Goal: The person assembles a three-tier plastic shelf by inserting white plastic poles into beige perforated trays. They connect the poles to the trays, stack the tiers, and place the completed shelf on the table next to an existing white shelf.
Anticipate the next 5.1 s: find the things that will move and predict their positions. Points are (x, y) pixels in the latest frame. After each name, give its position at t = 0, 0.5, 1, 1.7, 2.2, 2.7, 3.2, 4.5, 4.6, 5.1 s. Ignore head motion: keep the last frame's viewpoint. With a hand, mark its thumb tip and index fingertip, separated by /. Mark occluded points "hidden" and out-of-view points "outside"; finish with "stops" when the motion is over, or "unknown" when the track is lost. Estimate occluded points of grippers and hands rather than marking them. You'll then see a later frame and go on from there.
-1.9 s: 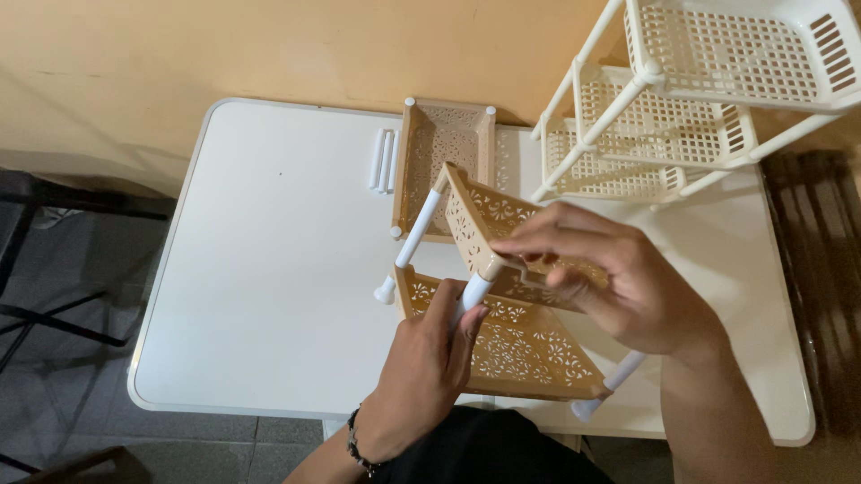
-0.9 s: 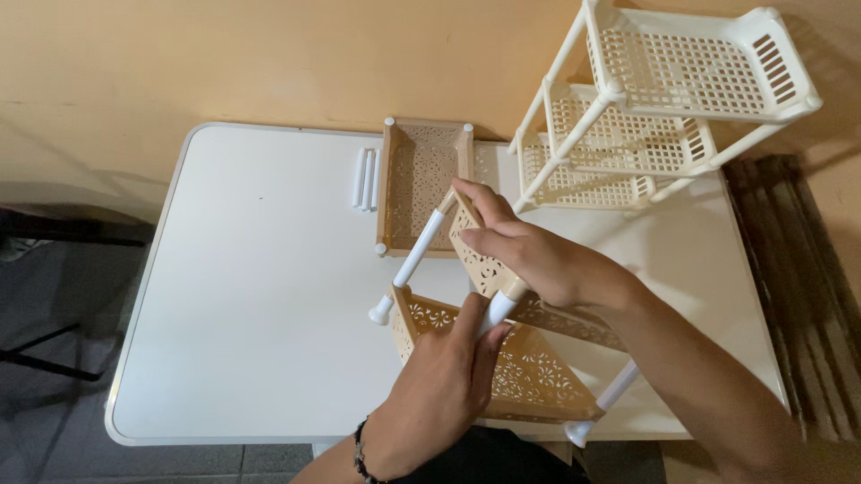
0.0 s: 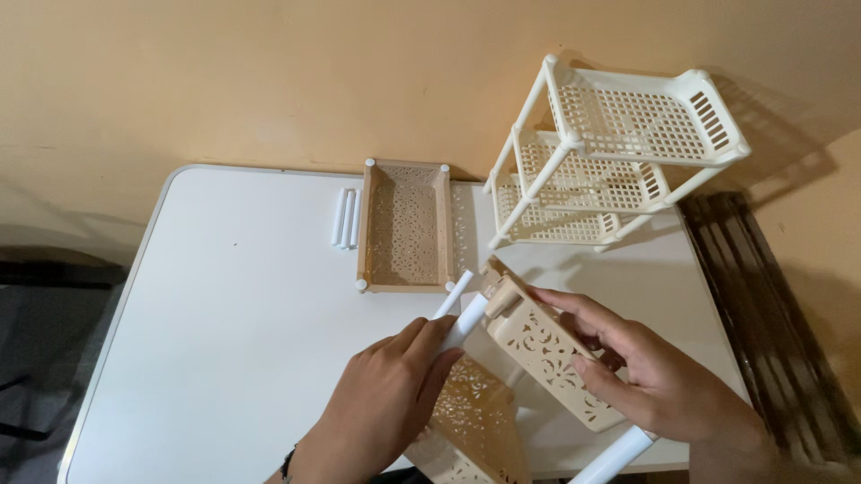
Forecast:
beige two-tier perforated shelf: (511, 387) (520, 394) (519, 396) (527, 395) (531, 383) (509, 350) (488, 338) (490, 351) (493, 350) (484, 339)
left hand: (458, 356)/(449, 329) (461, 382)/(467, 344) (467, 380)/(471, 341) (485, 368)/(495, 339) (513, 420)/(525, 387) outside/(575, 439) (456, 324)/(455, 275) (464, 337)/(480, 272) (469, 344)/(487, 279) (465, 349)/(479, 279)
right hand: (571, 363)/(538, 297) (551, 339)/(533, 291) (541, 339)/(521, 294) (576, 223)/(533, 227) (544, 294)/(520, 271) (561, 338)/(547, 294) (558, 376)/(545, 311) (541, 311)/(554, 274) (550, 312)/(568, 274) (547, 316)/(568, 283)

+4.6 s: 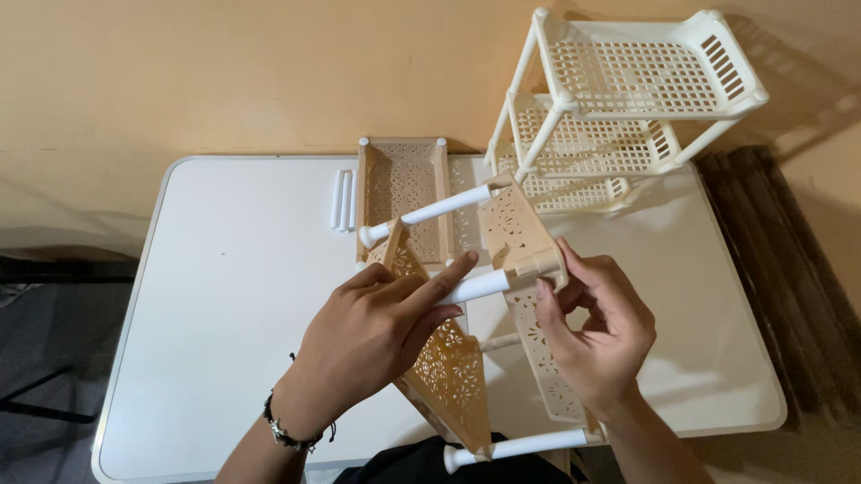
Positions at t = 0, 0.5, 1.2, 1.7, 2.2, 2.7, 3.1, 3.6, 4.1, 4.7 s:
beige two-tier perforated shelf: (482, 323) (472, 312) (461, 311) (461, 314) (458, 316) (460, 319) (463, 320) (457, 313) (467, 326) (493, 353)
left hand: (456, 317)/(471, 250) (453, 323)/(463, 252) (449, 326)/(455, 263) (448, 326)/(454, 267) (452, 327)/(454, 274) (465, 332)/(471, 273) (444, 364)/(438, 299) (295, 311)/(321, 220) (340, 421)/(348, 328) (440, 294)/(436, 226)
right hand: (542, 283)/(558, 242) (538, 287)/(558, 251) (515, 295)/(530, 263) (515, 300)/(531, 261) (601, 197)/(583, 130) (504, 194)/(494, 136) (522, 241)/(516, 160) (516, 236)/(496, 166) (547, 254)/(559, 207) (551, 308)/(546, 235)

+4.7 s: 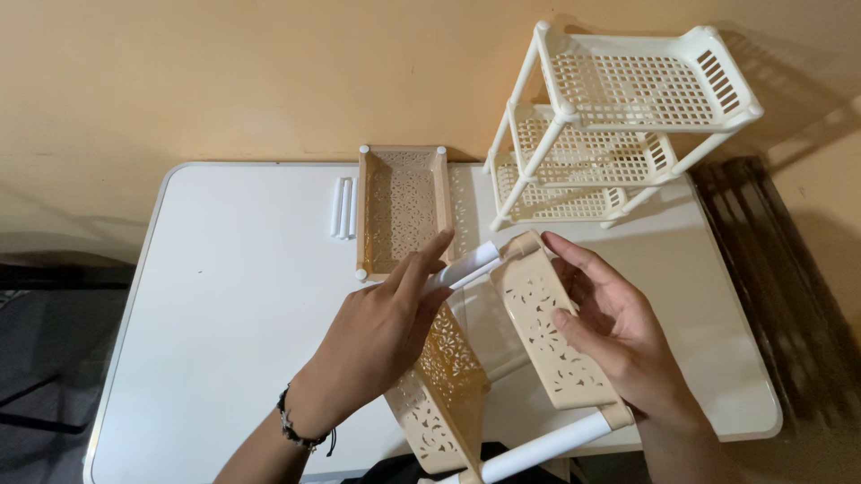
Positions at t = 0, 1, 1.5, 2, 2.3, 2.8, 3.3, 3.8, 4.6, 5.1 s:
beige two-tier perforated shelf: (495, 360) (468, 372) (463, 383) (456, 389) (455, 393) (453, 402) (468, 345) (470, 364) (451, 354) (401, 362)
left hand: (443, 301)/(439, 232) (417, 323)/(452, 265) (421, 328)/(461, 276) (412, 341)/(472, 292) (413, 348)/(474, 298) (402, 374)/(482, 314) (389, 316)/(401, 269) (359, 298)/(373, 296) (340, 282)/(338, 287) (288, 282)/(313, 296)
right hand: (554, 315)/(548, 242) (525, 313)/(521, 252) (565, 273)/(535, 249) (525, 287)/(472, 236) (533, 295)/(458, 258) (541, 317)/(474, 324) (547, 237)/(534, 213) (560, 276)/(544, 274) (534, 268)/(524, 265) (503, 286)/(487, 288)

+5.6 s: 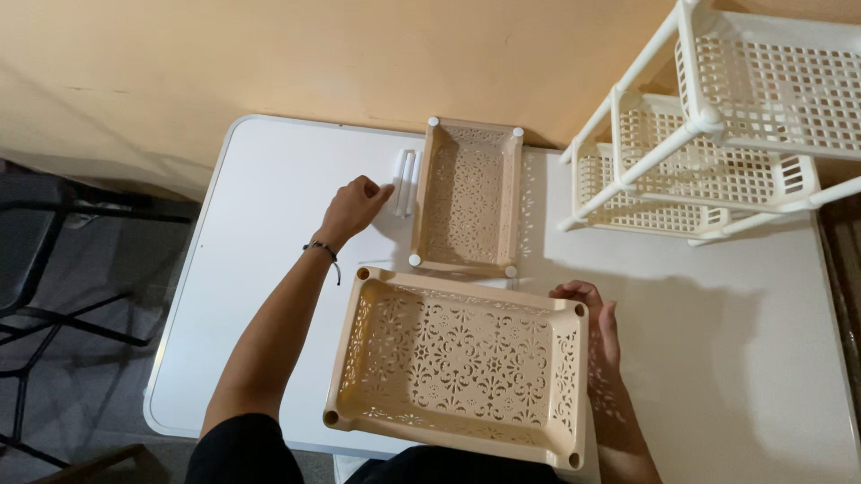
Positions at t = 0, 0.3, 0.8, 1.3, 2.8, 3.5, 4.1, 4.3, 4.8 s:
beige two-tier perforated shelf: (461, 366) (461, 366) (461, 366) (461, 366) (400, 405) (418, 407) stops
white plastic pole: (398, 181) (396, 178) (438, 138) (646, 282) (609, 393) (621, 425) (612, 403) (610, 387) (608, 390)
left hand: (391, 189)/(375, 200) (391, 202)/(378, 208) (421, 191)/(416, 180) (492, 278)/(488, 242) (420, 345)/(394, 326) (450, 360)/(423, 343) stops
right hand: (612, 303)/(565, 294) (626, 304)/(584, 298) (630, 237)/(609, 235) (604, 235)/(568, 243) (597, 343)/(590, 306) (595, 365)/(583, 322) (592, 369)/(592, 322) (598, 361)/(592, 328) (613, 373)/(616, 339)

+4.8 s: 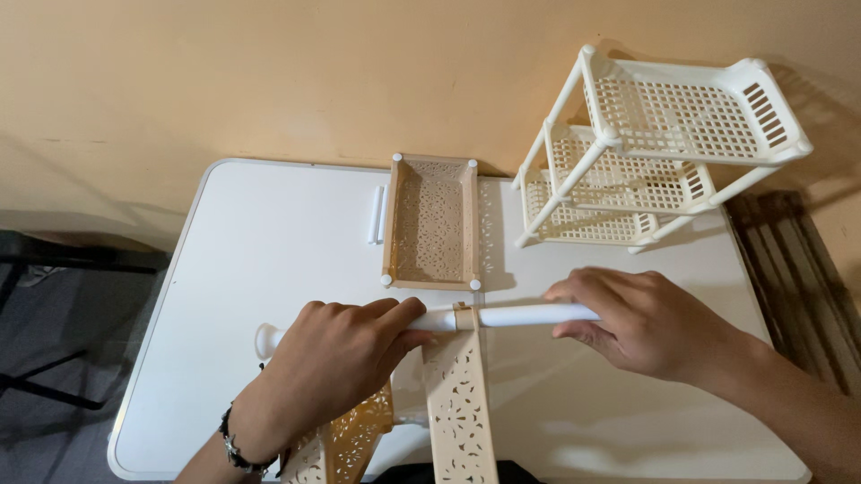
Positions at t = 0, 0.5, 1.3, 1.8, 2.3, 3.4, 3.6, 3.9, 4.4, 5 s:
beige two-tier perforated shelf: (398, 401) (401, 396) (400, 398) (395, 393) (393, 360) (284, 372) (284, 370) (289, 359) (329, 353) (355, 371)
white plastic pole: (538, 315) (541, 313) (543, 322) (532, 314) (518, 222) (313, 220) (308, 226) (324, 220) (415, 225) (458, 237)
white plastic pole: (375, 214) (375, 214) (375, 214) (375, 214) (375, 214) (375, 214) (375, 214) (372, 200) (533, 232) (501, 319)
left hand: (423, 337)/(402, 326) (430, 332)/(410, 317) (430, 334)/(412, 319) (426, 316)/(424, 314) (409, 248)/(410, 246) (200, 396)/(181, 399) (195, 404)/(175, 409) (218, 389)/(198, 390) (327, 353)/(325, 320) (404, 361)/(371, 348)
right hand: (560, 336)/(560, 308) (558, 322)/(548, 301) (551, 343)/(549, 311) (564, 312)/(538, 298) (495, 349)/(478, 333) (365, 222)/(362, 230) (366, 228)/(374, 236) (370, 205)/(366, 197) (552, 250)/(530, 234) (517, 329)/(507, 297)

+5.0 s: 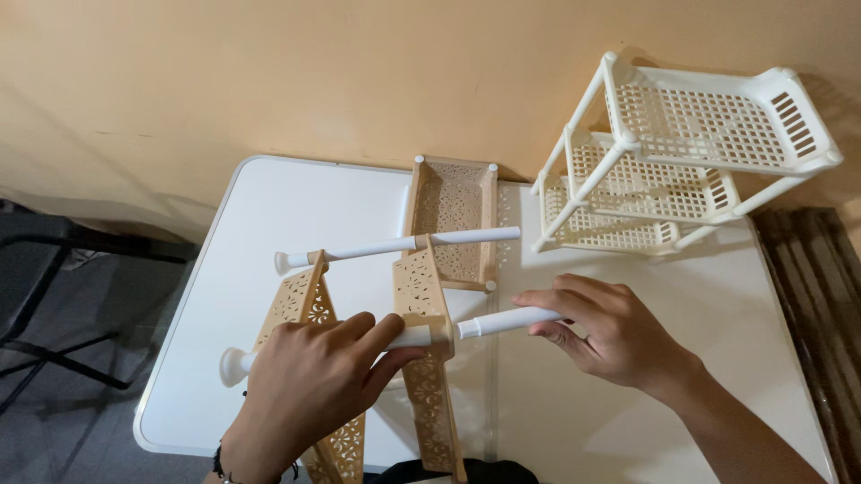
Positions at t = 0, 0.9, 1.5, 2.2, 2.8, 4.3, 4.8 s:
beige two-tier perforated shelf: (366, 363) (383, 365) (382, 361) (378, 344) (384, 351) (413, 357) (419, 377)
white plastic pole: (475, 237) (491, 241) (495, 244) (494, 218) (500, 235) (306, 266) (312, 292)
white plastic pole: (514, 320) (534, 331) (542, 329) (540, 313) (547, 323) (272, 425) (291, 447)
left hand: (415, 356)/(383, 341) (436, 360)/(404, 346) (441, 351)/(412, 333) (438, 340)/(412, 313) (443, 345)/(407, 323) (301, 425)/(309, 392) (298, 431)/(302, 399)
right hand: (529, 332)/(521, 299) (535, 349)/(540, 310) (537, 330)/(537, 319) (523, 326)/(540, 301) (534, 338)/(539, 311) (517, 351)/(505, 320) (416, 218)/(420, 220)

